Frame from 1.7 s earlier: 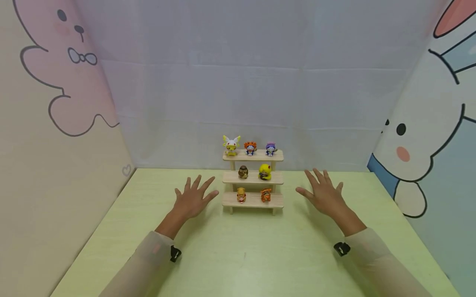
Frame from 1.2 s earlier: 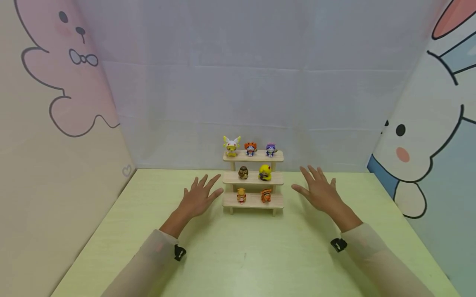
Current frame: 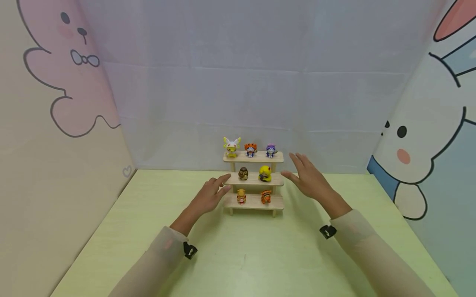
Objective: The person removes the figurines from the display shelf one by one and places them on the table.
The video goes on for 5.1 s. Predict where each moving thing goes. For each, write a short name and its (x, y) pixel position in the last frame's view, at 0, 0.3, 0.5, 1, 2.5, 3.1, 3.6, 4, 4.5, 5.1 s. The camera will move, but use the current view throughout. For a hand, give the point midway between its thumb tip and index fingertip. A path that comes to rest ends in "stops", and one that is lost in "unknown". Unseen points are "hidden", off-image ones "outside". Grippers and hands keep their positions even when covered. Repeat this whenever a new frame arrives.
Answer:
purple-haired figurine: (271, 151) (271, 151) (271, 151) (271, 151) (271, 150) (273, 151) (278, 151) (284, 151) (291, 154) (296, 160)
right hand: (285, 163) (282, 157) (280, 154) (276, 149) (268, 147) (270, 147) (276, 147) (281, 147) (288, 150) (293, 157)

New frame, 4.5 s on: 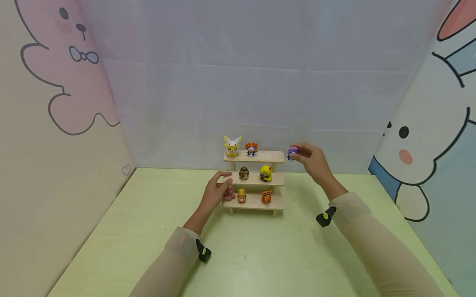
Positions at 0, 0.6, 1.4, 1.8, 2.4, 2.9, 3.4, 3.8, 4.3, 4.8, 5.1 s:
purple-haired figurine: (292, 153) (297, 160) (298, 170) (298, 174) (296, 180) (295, 184) stops
right hand: (289, 150) (294, 157) (295, 167) (295, 171) (293, 177) (293, 182) (293, 182) (293, 181) (293, 177) (293, 169) (290, 164)

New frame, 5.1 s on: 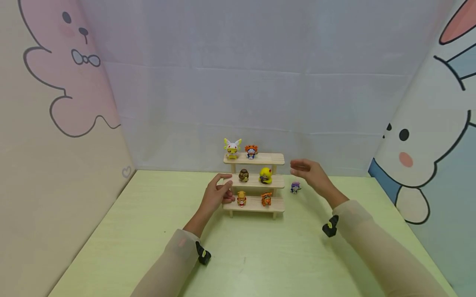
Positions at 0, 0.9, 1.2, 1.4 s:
right hand: (290, 166) (281, 150) (274, 148) (270, 148)

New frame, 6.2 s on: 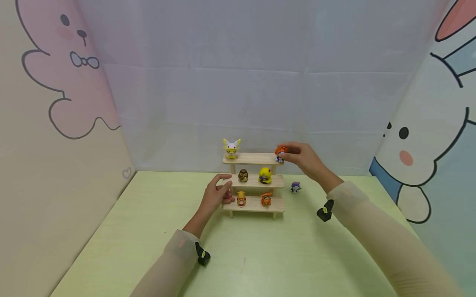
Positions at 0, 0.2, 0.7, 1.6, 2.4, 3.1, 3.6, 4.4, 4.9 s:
orange-haired figurine: (280, 153) (283, 154) (292, 155) (304, 162) (309, 172) (310, 180) (309, 185) stops
right hand: (277, 150) (280, 151) (289, 153) (301, 160) (306, 171) (307, 179) (306, 184) stops

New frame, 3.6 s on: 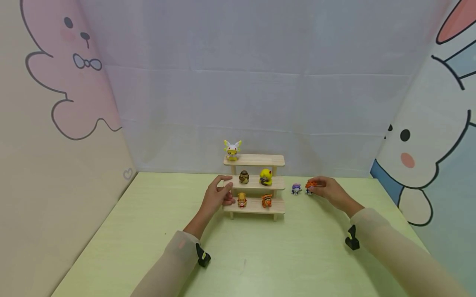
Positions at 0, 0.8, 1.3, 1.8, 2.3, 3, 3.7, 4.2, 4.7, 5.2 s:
right hand: (307, 186) (307, 187) (307, 185) (308, 178) (306, 170) (297, 161) (287, 155) (276, 152) (265, 151) (255, 150)

